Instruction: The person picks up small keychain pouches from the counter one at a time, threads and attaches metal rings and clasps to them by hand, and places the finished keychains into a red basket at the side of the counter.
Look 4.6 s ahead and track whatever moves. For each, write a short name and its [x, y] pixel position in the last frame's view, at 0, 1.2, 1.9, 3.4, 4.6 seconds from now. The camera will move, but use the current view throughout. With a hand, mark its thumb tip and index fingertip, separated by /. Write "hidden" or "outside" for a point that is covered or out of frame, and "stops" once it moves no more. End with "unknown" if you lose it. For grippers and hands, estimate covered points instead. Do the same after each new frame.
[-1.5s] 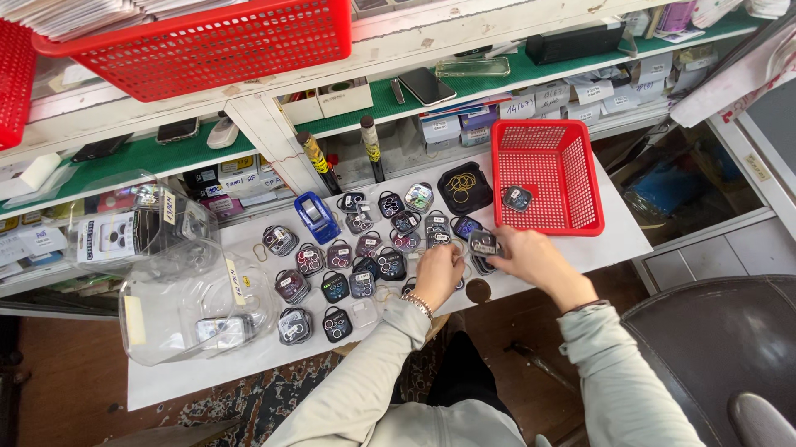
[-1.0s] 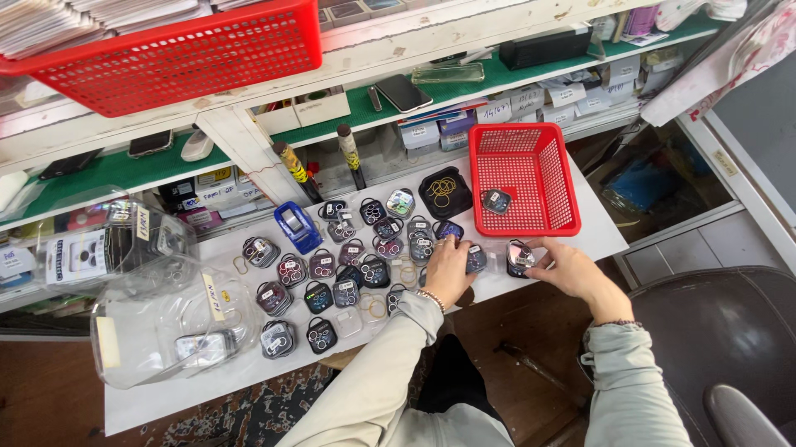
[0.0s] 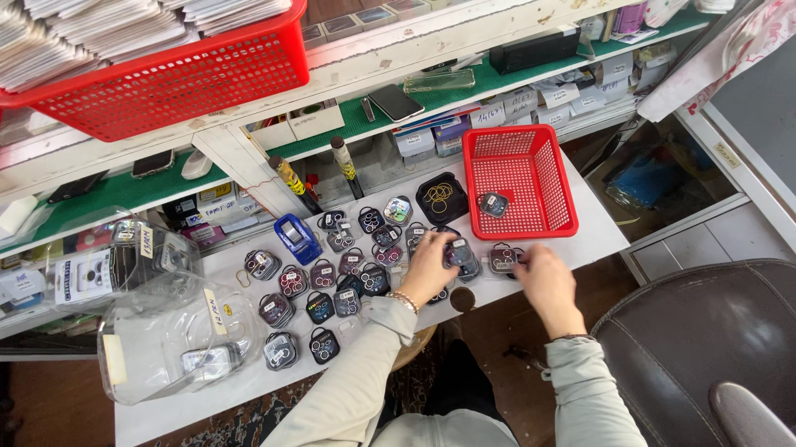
black pouch with iridescent rings and white label: [502, 260] [527, 272] [530, 218] stops
purple-tinted pouch with white label: [458, 252] [457, 258] [466, 262] [474, 274] [502, 264]
left hand: [457, 270]/[456, 238] [466, 253]/[464, 247] [457, 229]/[448, 206] [470, 288]/[470, 259] [459, 275]/[455, 246]
right hand: [509, 265]/[521, 253] [516, 287]/[528, 254] [473, 234]/[481, 206] [479, 292]/[472, 258] [497, 281]/[498, 251]

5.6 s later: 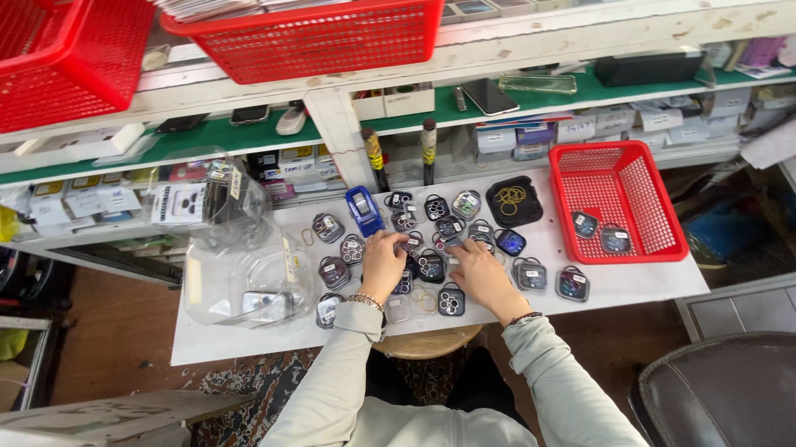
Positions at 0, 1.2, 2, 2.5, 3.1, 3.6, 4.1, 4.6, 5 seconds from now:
black pouch with silver rings: [430, 266] [425, 258] [433, 250] [432, 235] [490, 281] hidden hidden hidden hidden
dark pouch with teal rings: hidden hidden hidden [427, 267] [427, 267] [427, 267] [427, 267] [417, 254] [433, 233]
left hand: [403, 245]/[408, 236] [424, 247]/[433, 246] [428, 241]/[440, 241] [427, 221]/[436, 221] [485, 268]/[478, 263] [438, 269]/[430, 241] [435, 245]/[423, 219] [423, 225]/[410, 221] [443, 225]/[432, 215]
right hand: [453, 277]/[447, 249] [453, 279]/[444, 239] [462, 256]/[443, 216] [459, 214]/[454, 202] [520, 262]/[518, 256] [458, 273]/[458, 259] [440, 285]/[444, 255] [434, 271]/[436, 244] [447, 224]/[438, 228]

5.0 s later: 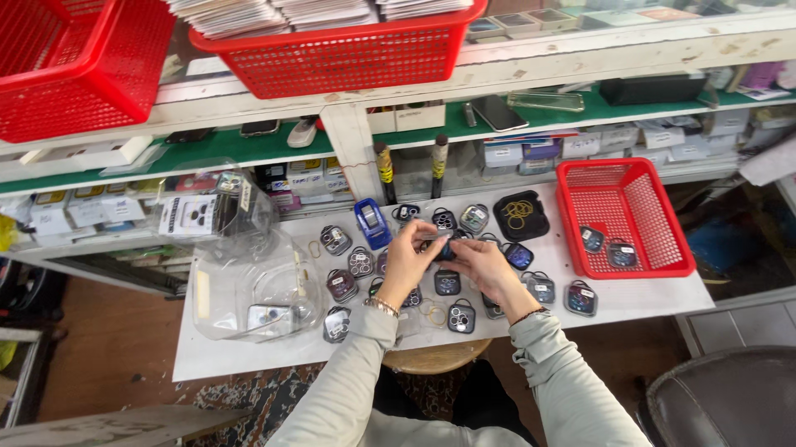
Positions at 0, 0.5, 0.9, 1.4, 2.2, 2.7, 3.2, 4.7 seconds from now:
dark pouch with teal rings: [442, 247] [506, 246] [593, 239] stops
dark pouch with blue-grey rings: [448, 283] [447, 282] [446, 281] [445, 280] [435, 269] [423, 241] [478, 221] [615, 231]
left hand: [449, 239]/[437, 228] [498, 245]/[500, 241] [515, 227]/[499, 204] [444, 292]/[439, 253] [433, 279]/[435, 268] [424, 238]/[418, 226] [469, 211]/[477, 206] [432, 249]/[435, 247]
right hand: [453, 237]/[442, 241] [511, 243]/[502, 233] [591, 225]/[599, 216] [498, 243]/[499, 231] [460, 259]/[451, 247] [463, 233]/[454, 222] [487, 214]/[483, 195] [507, 267]/[524, 240]

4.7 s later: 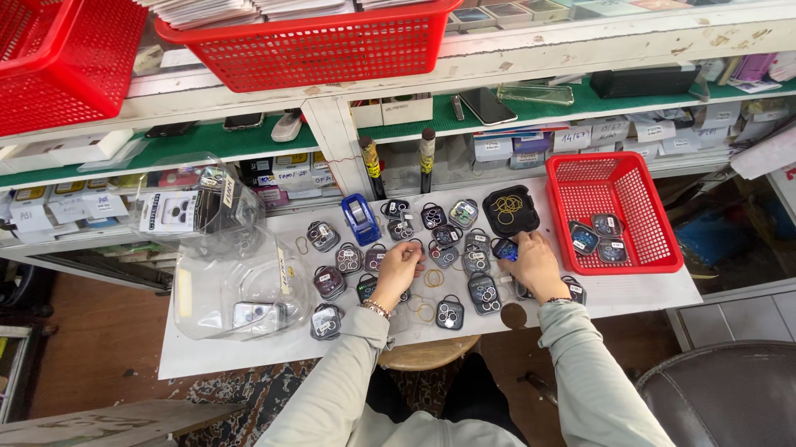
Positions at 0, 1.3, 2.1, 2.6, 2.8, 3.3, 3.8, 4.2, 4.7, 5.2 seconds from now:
bright blue pouch: [504, 248] [489, 244] [506, 238] [486, 225] [464, 235] [491, 237] [598, 230] [616, 227] stops
black-backed pouch with clear labelled lid: [443, 253] hidden hidden hidden hidden hidden hidden [441, 246] [416, 243] [428, 247]
left hand: [423, 243]/[426, 241] [470, 228]/[482, 230] [450, 261]/[451, 256] [459, 220]/[469, 212] [454, 212]/[469, 215] [478, 230]/[480, 225] [447, 227]/[450, 221] [382, 233]/[388, 230] [406, 244]/[408, 228] [411, 250]/[423, 226]
right hand: [498, 261]/[516, 234] [479, 251]/[487, 242] [492, 237]/[504, 233] [490, 231]/[492, 216] [465, 250]/[473, 225] [501, 238]/[496, 229] [606, 220]/[616, 210] [435, 255]/[433, 238] [416, 264]/[429, 238] [429, 266]/[444, 231]

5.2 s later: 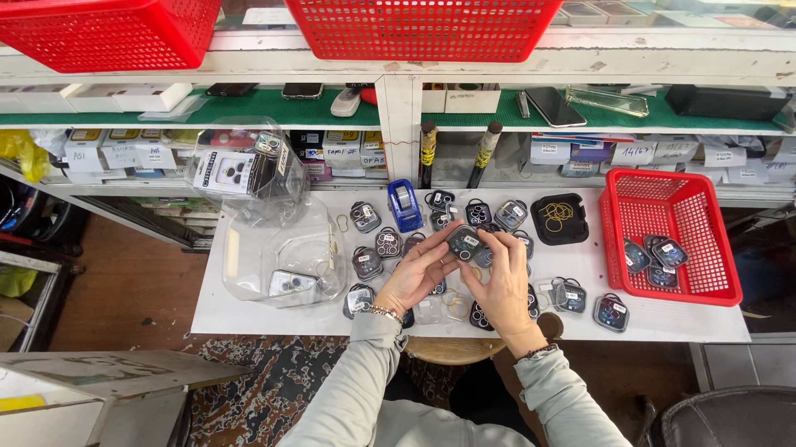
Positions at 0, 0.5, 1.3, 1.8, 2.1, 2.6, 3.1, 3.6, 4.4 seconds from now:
black-backed pouch with clear labelled lid: [465, 243] [460, 245] [467, 236] [479, 235] [488, 234] [468, 239] [469, 243] [470, 245] [469, 236]
left hand: [445, 244]/[460, 221] [455, 244]/[463, 223] [471, 258]/[472, 215] [490, 262]/[482, 211] [491, 265]/[485, 207] [466, 234]/[464, 218] [463, 237]/[466, 227] [464, 234]/[468, 228] [459, 226]/[465, 218]
right hand: [461, 263]/[483, 230] [465, 259]/[467, 239] [477, 253]/[472, 222] [500, 245]/[491, 219] [512, 237]/[496, 214] [481, 237]/[471, 224] [476, 244]/[474, 229] [477, 242]/[473, 229] [477, 232]/[473, 220]

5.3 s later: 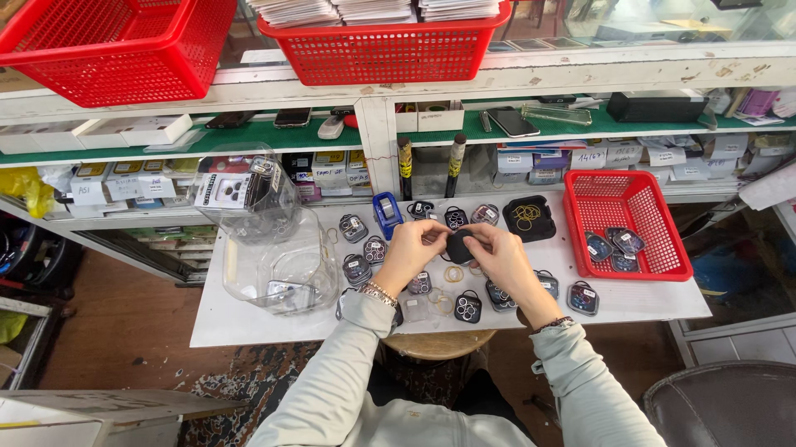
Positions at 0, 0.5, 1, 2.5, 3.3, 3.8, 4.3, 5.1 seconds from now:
black-backed pouch with clear labelled lid: [459, 246] [457, 245] [454, 256] [457, 227] [457, 225] [460, 231] [455, 227] [453, 244]
left hand: [447, 239]/[449, 230] [448, 234]/[444, 230] [450, 241]/[457, 243] [448, 221]/[458, 209] [458, 243]/[455, 210] [462, 256]/[463, 216] [440, 231]/[454, 216] [441, 232]/[459, 236]
right hand: [465, 240]/[461, 230] [465, 242]/[459, 229] [466, 262]/[462, 247] [467, 244]/[458, 206] [466, 238]/[466, 215] [466, 242]/[467, 225] [455, 248]/[466, 208] [467, 241]/[466, 225]

